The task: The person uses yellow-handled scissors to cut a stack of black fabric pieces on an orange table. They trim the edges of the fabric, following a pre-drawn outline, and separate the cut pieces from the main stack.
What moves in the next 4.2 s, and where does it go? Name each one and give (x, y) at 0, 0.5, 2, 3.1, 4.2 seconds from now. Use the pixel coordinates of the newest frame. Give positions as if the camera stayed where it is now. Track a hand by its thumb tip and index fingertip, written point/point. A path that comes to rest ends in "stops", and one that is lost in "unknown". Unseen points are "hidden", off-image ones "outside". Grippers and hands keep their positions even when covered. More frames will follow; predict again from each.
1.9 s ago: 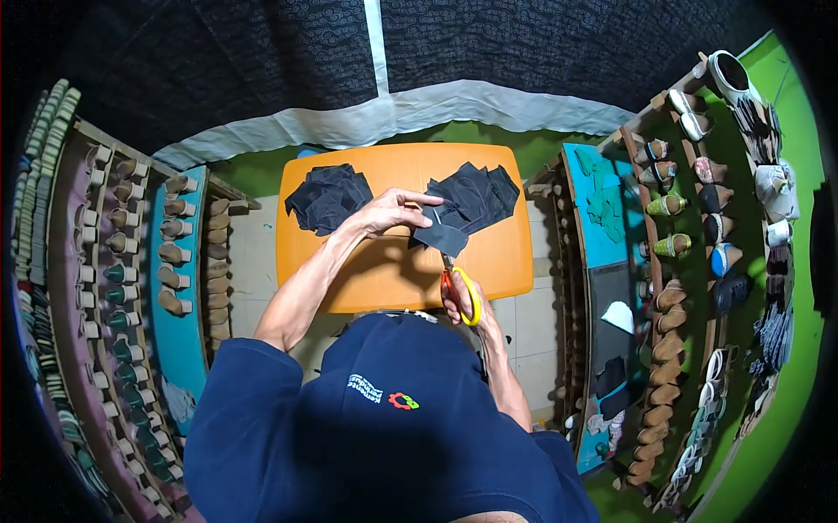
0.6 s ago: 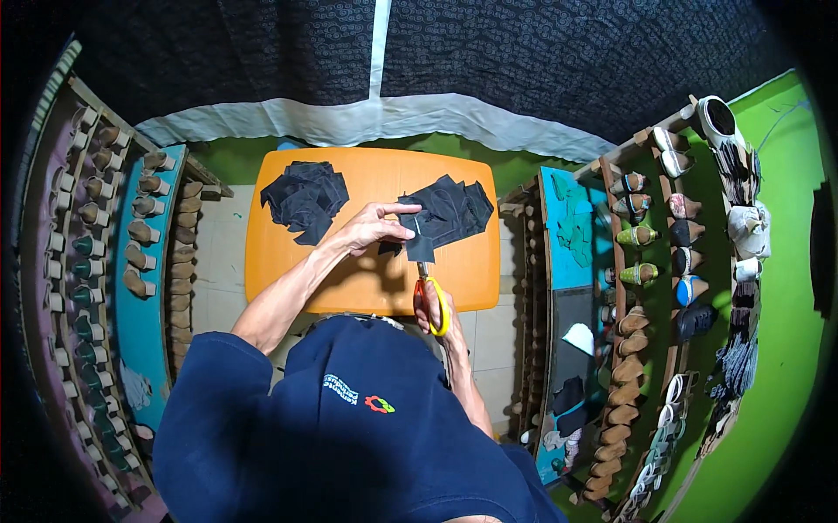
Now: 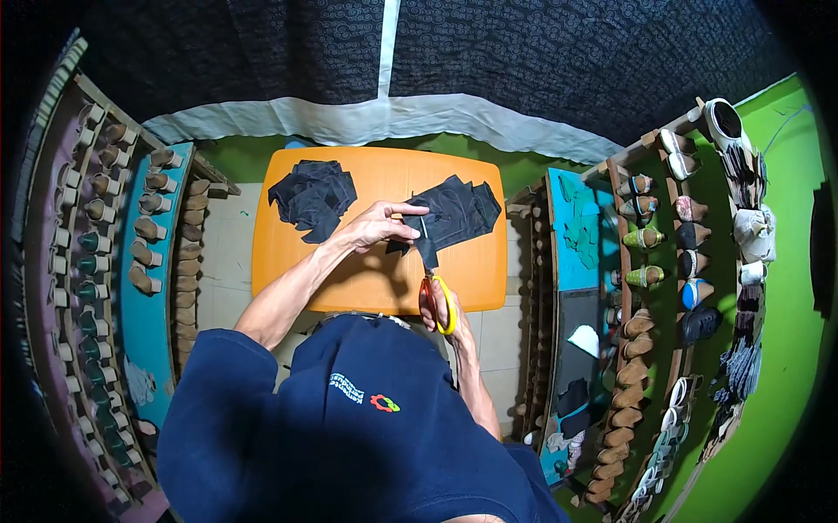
left hand: (415, 235)/(426, 213) (413, 228)/(422, 211) (415, 225)/(420, 207) (419, 230)/(421, 208) (425, 250)/(427, 216)

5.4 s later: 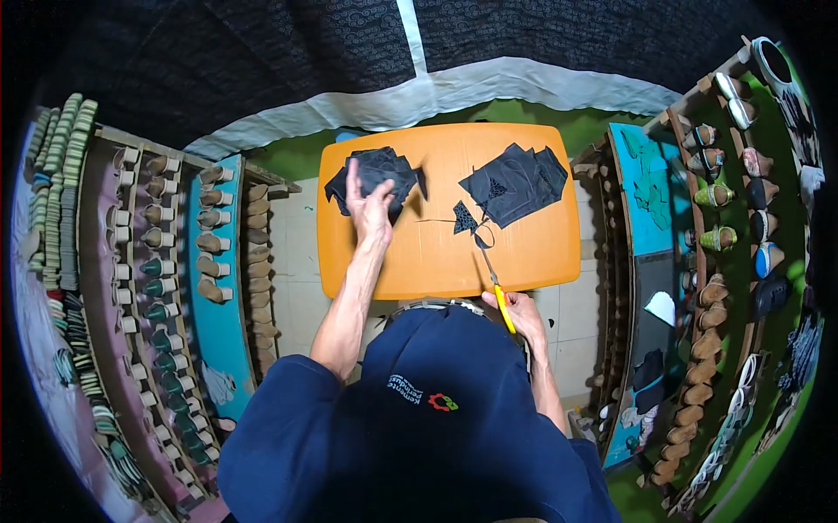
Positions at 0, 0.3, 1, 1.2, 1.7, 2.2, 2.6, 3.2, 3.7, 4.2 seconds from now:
yellow-handled scissors: (496, 285) (497, 288) (523, 286) (522, 241) (530, 238) (533, 242) (556, 290) (545, 290) (538, 292) (520, 294)
black fabric piece: (504, 187) (504, 187) (504, 187) (504, 187) (504, 187) (504, 187) (507, 189) (491, 192) (487, 203) (459, 242)
black fabric scrap: (467, 221) (467, 221) (482, 237) (480, 236) (475, 248) hidden hidden hidden hidden hidden
left hand: (395, 187)/(359, 161) (402, 206)/(370, 198) (493, 230)/(492, 200) (499, 216)/(498, 184) (470, 242)/(476, 225) (490, 234)/(477, 216) (481, 204)/(461, 183) (456, 194)/(443, 183) (472, 218)/(450, 201) (470, 257)/(446, 258)
right hand: (487, 298)/(507, 316) (488, 301)/(508, 319) (514, 289)/(528, 310) (515, 248)/(534, 263) (521, 239)/(542, 253) (528, 245)/(545, 260) (550, 296)/(563, 313) (541, 298)/(556, 312) (533, 301)/(543, 314) (516, 293)/(518, 317)

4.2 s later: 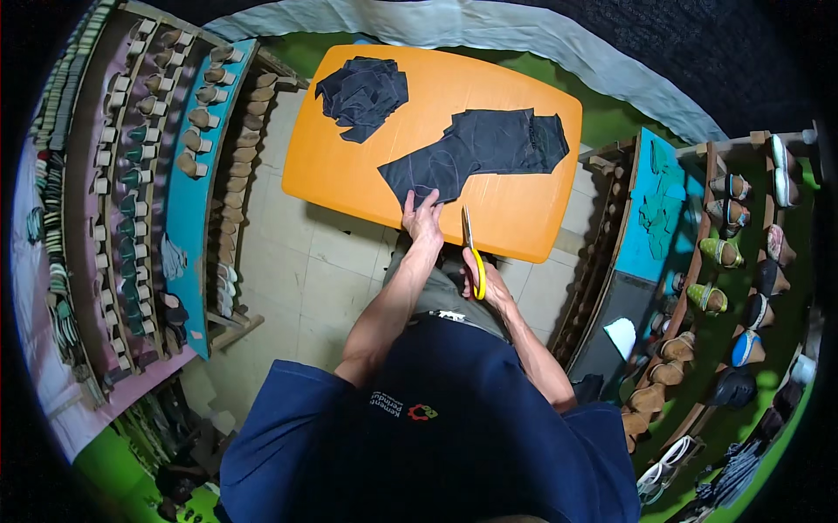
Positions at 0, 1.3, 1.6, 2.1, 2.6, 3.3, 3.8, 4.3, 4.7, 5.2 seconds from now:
yellow-handled scissors: (473, 252) (468, 239) (469, 240) (471, 234) (477, 227) (481, 233) (484, 235) stops
black fabric piece: (427, 174) (435, 184) (436, 182) (441, 186) (446, 190) (453, 191) (459, 197) stops
left hand: (435, 194)/(413, 188) (462, 209)/(448, 195) (459, 206)/(447, 195) (461, 212)/(449, 198) (465, 218)/(453, 204) (458, 213)/(444, 199) (462, 220)/(452, 198) (455, 217)/(449, 196) (458, 218)/(449, 197) (461, 215)/(450, 198)
right hand: (468, 249)/(463, 275) (460, 234)/(463, 263) (461, 236)/(467, 266) (463, 230)/(467, 258) (470, 224)/(468, 252) (477, 229)/(475, 258) (483, 231)/(470, 257) (480, 238)/(474, 267) stops

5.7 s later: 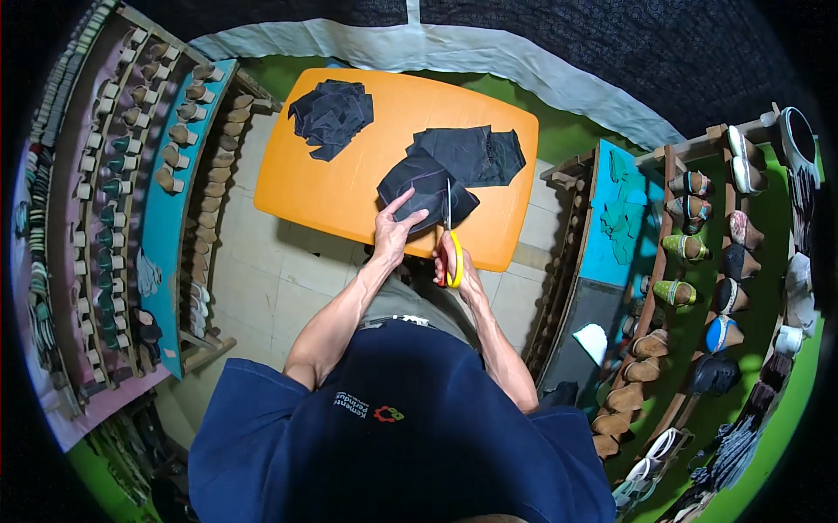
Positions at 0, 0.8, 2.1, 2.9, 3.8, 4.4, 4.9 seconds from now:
black fabric piece: (424, 191) (420, 143) (411, 149) (420, 142) (419, 165) (417, 175) (428, 184)
left hand: (428, 215)/(416, 190) (411, 176)/(402, 143) (416, 168)/(411, 134) (416, 167)/(425, 128) (416, 184)/(426, 143) (410, 181)/(421, 149) (409, 197)/(433, 164)
right hand: (446, 232)/(436, 256) (449, 221)/(443, 243) (435, 238)/(441, 262) (445, 250)/(462, 271) (437, 261)/(458, 277) stops

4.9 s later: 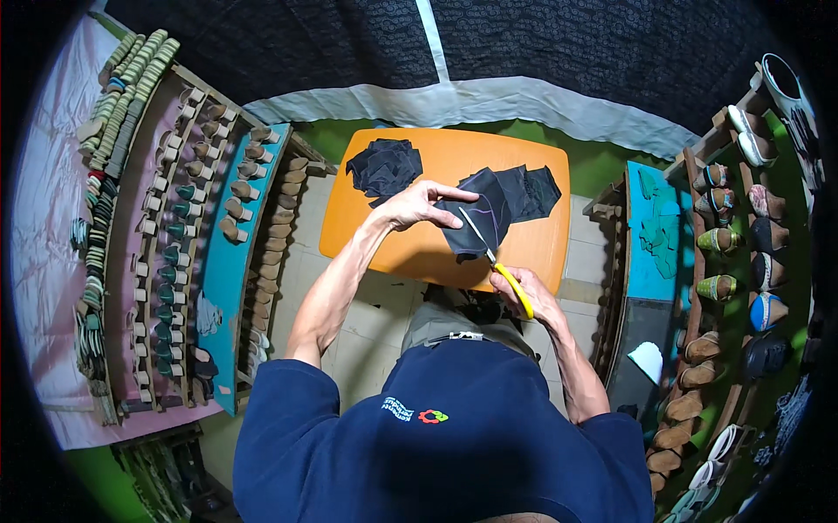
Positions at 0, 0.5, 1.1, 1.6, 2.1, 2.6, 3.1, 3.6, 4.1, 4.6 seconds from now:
left hand: (459, 226)/(476, 197) (456, 218)/(470, 197) (445, 213)/(462, 197) (457, 226)/(472, 202) (456, 221)/(469, 197) stops
right hand: (489, 276)/(503, 294) (494, 273)/(508, 292) (494, 272)/(507, 293) (496, 270)/(498, 293) (499, 271)/(500, 292) (501, 268)/(500, 291) (501, 263)/(501, 290) (502, 264)/(506, 291) (499, 262)/(499, 288) (504, 267)/(507, 292)

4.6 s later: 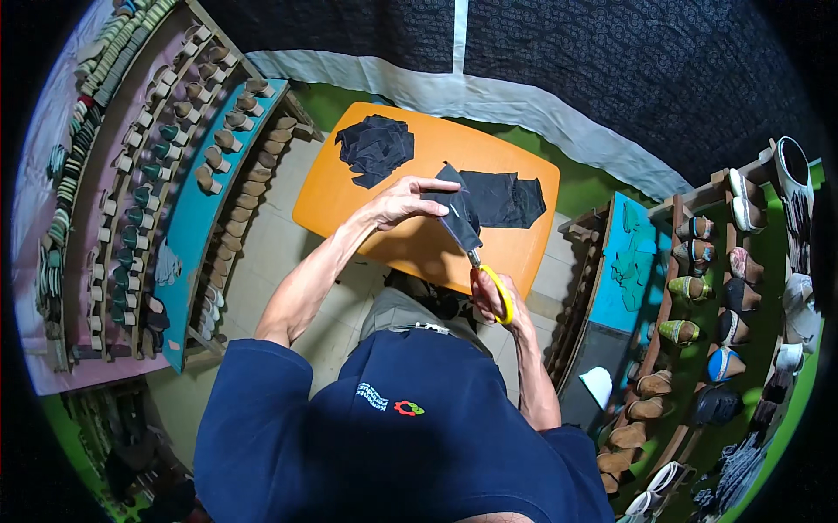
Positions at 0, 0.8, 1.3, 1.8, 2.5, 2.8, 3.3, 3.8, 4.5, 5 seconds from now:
left hand: (444, 213)/(457, 190) (442, 223)/(462, 199) (444, 218)/(461, 193) (445, 217)/(460, 191) (447, 219)/(458, 190) (448, 223)/(456, 190) (449, 215)/(452, 181) (451, 226)/(455, 186) (453, 230)/(451, 188) (461, 243)/(457, 195)
right hand: (482, 271)/(479, 297) (479, 273)/(475, 293) (481, 271)/(475, 294) (480, 269)/(476, 295) (476, 269)/(471, 294) (476, 268)/(473, 294) (467, 275)/(474, 300) (460, 271)/(464, 294) (457, 269)/(460, 292) (466, 262)/(462, 285)

